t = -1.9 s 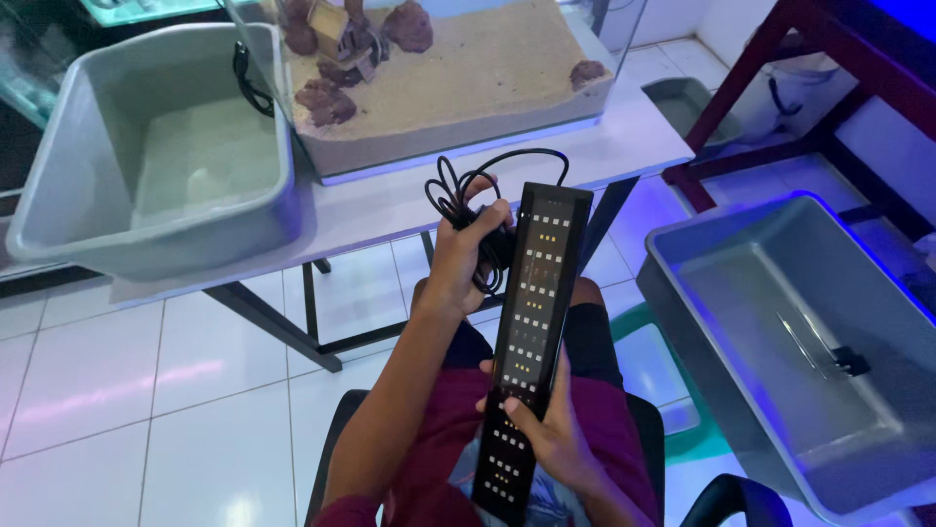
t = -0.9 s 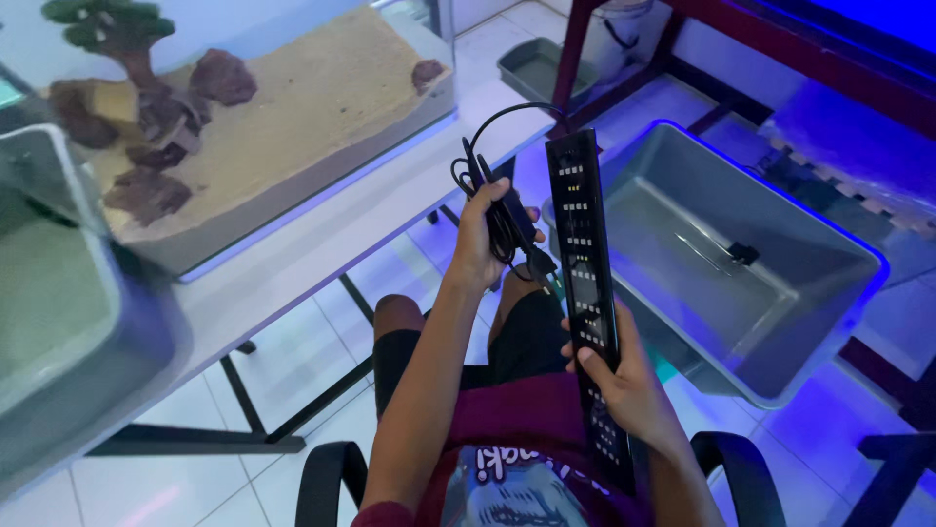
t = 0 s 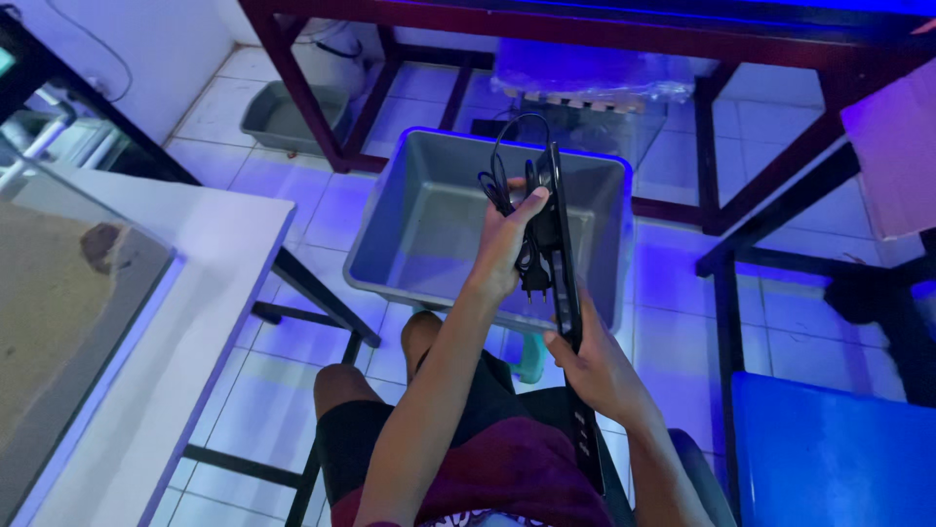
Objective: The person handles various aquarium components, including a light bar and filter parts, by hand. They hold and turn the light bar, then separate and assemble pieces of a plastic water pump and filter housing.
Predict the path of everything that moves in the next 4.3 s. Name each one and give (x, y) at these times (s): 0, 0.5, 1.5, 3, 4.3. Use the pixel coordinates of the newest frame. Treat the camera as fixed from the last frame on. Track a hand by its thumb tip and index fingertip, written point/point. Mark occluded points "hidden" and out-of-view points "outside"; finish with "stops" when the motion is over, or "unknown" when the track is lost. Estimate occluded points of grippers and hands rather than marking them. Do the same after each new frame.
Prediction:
black LED light bar with cord: (567, 305) (587, 319) (582, 291) (573, 285) (573, 285)
left hand: (545, 198)/(529, 194) (582, 217)/(571, 216) (569, 243)/(563, 243) (505, 325)/(490, 335) (259, 352)/(255, 313)
right hand: (553, 341)/(575, 284) (553, 317)/(569, 280) (562, 289)/(574, 272) (496, 343)/(505, 328) (279, 394)/(245, 335)

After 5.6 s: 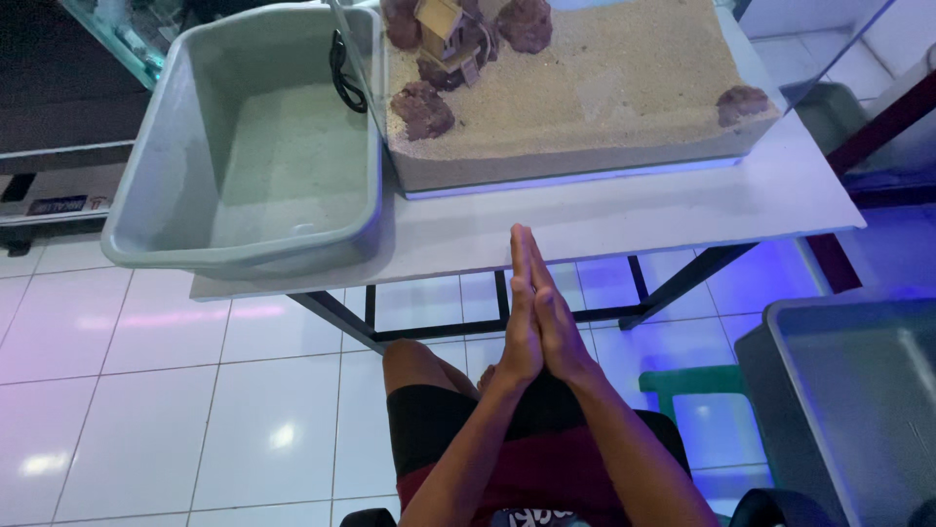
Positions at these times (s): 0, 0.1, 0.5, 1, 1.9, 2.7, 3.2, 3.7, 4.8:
left hand: (513, 286)/(514, 239) (507, 284)/(509, 238) (514, 283)/(516, 242) (510, 227)/(519, 198) outside outside outside outside unknown
right hand: (545, 302)/(525, 240) (537, 345)/(512, 259) (563, 281)/(534, 222) (540, 240)/(520, 179) outside/(486, 32) outside outside outside outside

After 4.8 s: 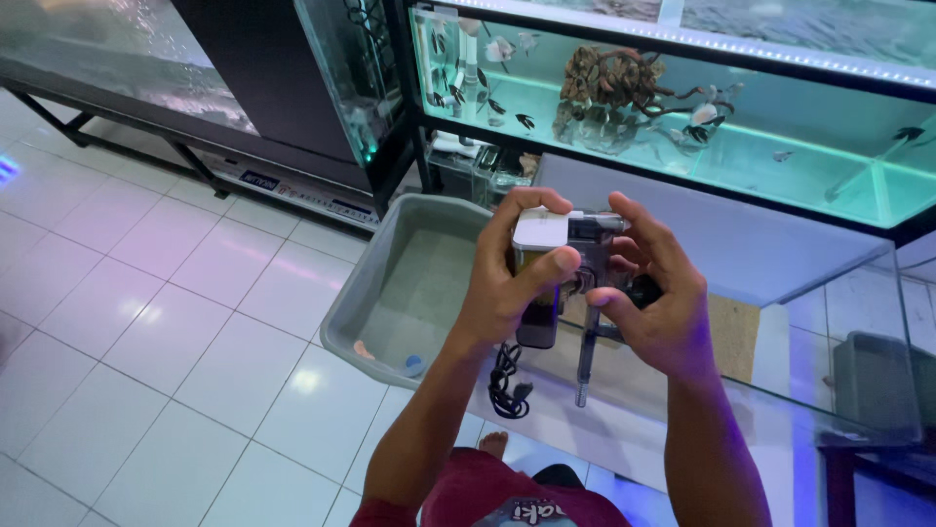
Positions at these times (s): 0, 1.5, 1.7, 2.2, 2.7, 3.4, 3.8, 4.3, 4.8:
filter housing with white lid and cord: (543, 271) outside outside outside (492, 486) (527, 424) (537, 439) (523, 459) (502, 511)
long gray intake tube: (586, 359) outside outside outside outside (571, 464) (570, 482) (557, 526) outside
gray skimmer head with notched cap: (641, 290) outside outside outside (553, 491) (585, 428) (590, 456) (580, 479) outside
short gray plastic tube: hidden outside outside outside (553, 523) (587, 451) (587, 480) (576, 504) outside
left hand: (576, 265)/(571, 212) outside/(538, 524) outside outside/(522, 526) (475, 500)/(485, 471) (514, 437)/(521, 408) (527, 440)/(539, 416) (516, 466)/(526, 432) outside/(504, 476)
right hand: (594, 306)/(625, 208) outside outside outside outside/(567, 499) (572, 472)/(569, 467) (566, 490)/(563, 452) (572, 521)/(579, 478) outside/(544, 522)

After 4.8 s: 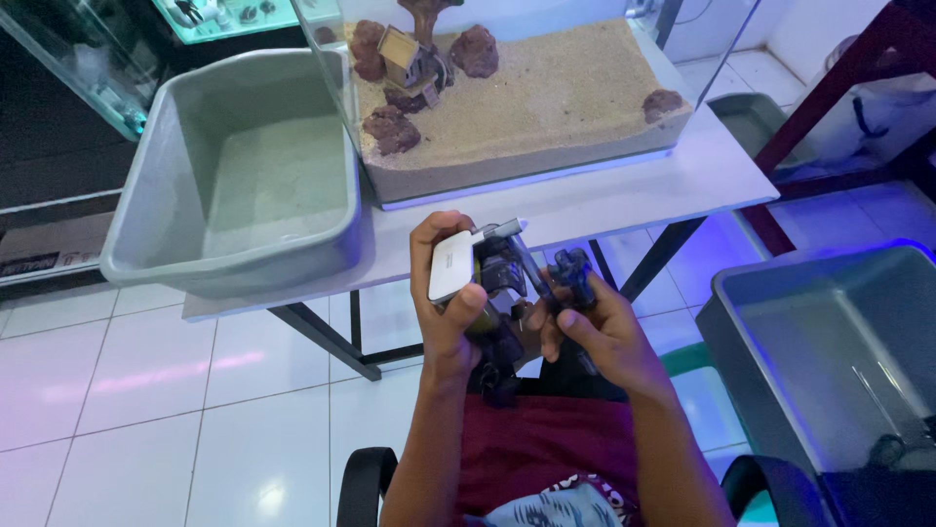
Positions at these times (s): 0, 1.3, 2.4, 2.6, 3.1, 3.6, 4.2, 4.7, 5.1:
filter housing with white lid and cord: (483, 293) (484, 294) (481, 273) (477, 265) (475, 213) (447, 202) (452, 209) (448, 215) (446, 217)
long gray intake tube: (572, 334) (552, 310) (558, 312) (567, 336) (540, 339) (560, 294) (539, 208) (516, 222) (518, 217)
gray skimmer head with notched cap: (569, 268) (563, 278) (568, 273) (571, 272) (541, 311) (575, 239) (534, 199) (498, 222) (496, 211)
short gray plastic tube: (581, 294) (579, 303) (580, 298) (580, 296) (578, 278) (576, 261) hidden hidden hidden
left hand: (479, 297)/(452, 219) (470, 279)/(479, 242) (474, 261)/(478, 229) (456, 246)/(465, 219) (441, 185)/(453, 165) (401, 196)/(403, 165) (452, 225)/(409, 199) (456, 233)/(416, 210) (451, 256)/(408, 224)
right hand: (563, 323)/(546, 291) (542, 302)/(542, 336) (545, 291)/(548, 323) (551, 294)/(540, 306) (533, 343)/(495, 311) (558, 263)/(540, 270) (522, 213)/(513, 204) (506, 236)/(505, 234) (511, 229)/(512, 220)

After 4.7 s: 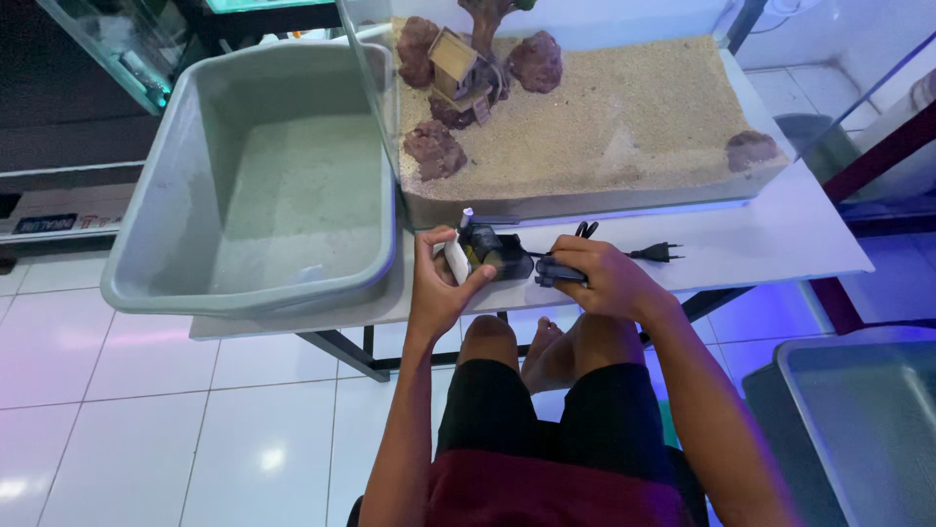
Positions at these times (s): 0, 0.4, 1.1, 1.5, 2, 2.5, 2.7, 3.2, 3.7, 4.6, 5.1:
long gray intake tube: (567, 274) (569, 266) (597, 355) (604, 423) (603, 482) (569, 446) (559, 446) (553, 435) (536, 366) (513, 328) (520, 319)
gray skimmer head with notched cap: (547, 271) (544, 254) (587, 292) (645, 352) (675, 400) (633, 401) (620, 402) (655, 344) (573, 247) (545, 247) (547, 248)
short gray plastic tube: hidden hidden (600, 316) (641, 379) (656, 424) (611, 433) (600, 436) (599, 416) (571, 350) (544, 311) (552, 284)
left hand: (498, 280)/(455, 246) (488, 300)/(444, 259) (540, 328)/(519, 282) (611, 430)/(591, 344) (635, 475)/(637, 435) (592, 469)/(602, 439) (581, 461)/(593, 443) (576, 452)/(582, 430) (558, 380)/(561, 366) (529, 332)/(536, 323) (528, 317)/(541, 295)
right hand: (554, 289)/(553, 286) (560, 279)/(561, 267) (564, 316)/(555, 327) (597, 351)/(583, 373) (650, 500)/(611, 376) (628, 433)/(633, 378) (616, 432)/(620, 384) (660, 361)/(650, 317) (575, 271)/(582, 241) (555, 262)/(564, 243) (591, 269)/(574, 244)

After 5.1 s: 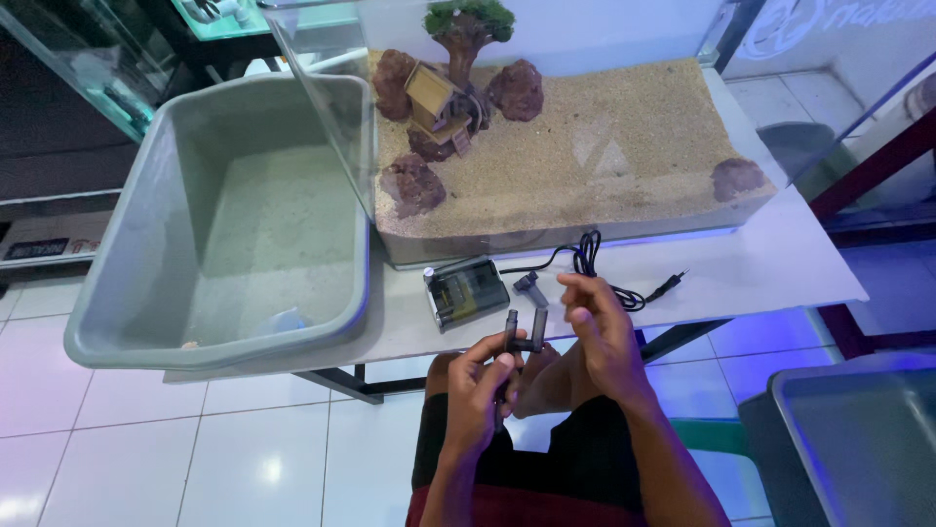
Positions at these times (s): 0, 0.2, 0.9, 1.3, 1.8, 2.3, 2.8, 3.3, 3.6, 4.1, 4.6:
long gray intake tube: (505, 366) (515, 361) (522, 358) (504, 339) (505, 342) (513, 367) (544, 339) (557, 337) stops
short gray plastic tube: (538, 328) (547, 326) (557, 343) (545, 323) (565, 293) stops
left hand: (512, 364)/(526, 339) (521, 358)/(536, 345) (540, 355)/(540, 375) (516, 338)/(533, 350) (519, 343)/(533, 352) (516, 366)/(536, 330) (538, 361)/(545, 336) (542, 365)/(568, 373) (549, 363)/(571, 375) (554, 364)/(562, 376) (560, 362)/(561, 350)
right hand: (576, 315)/(559, 286) (545, 351)/(546, 353) (549, 364)/(557, 379) (541, 345)/(546, 340) (561, 317)/(579, 303) (555, 322)/(562, 307) (547, 331)/(541, 345) (551, 334)/(548, 348) (552, 335)/(550, 348) (562, 333)/(550, 350) (566, 329)/(555, 343)

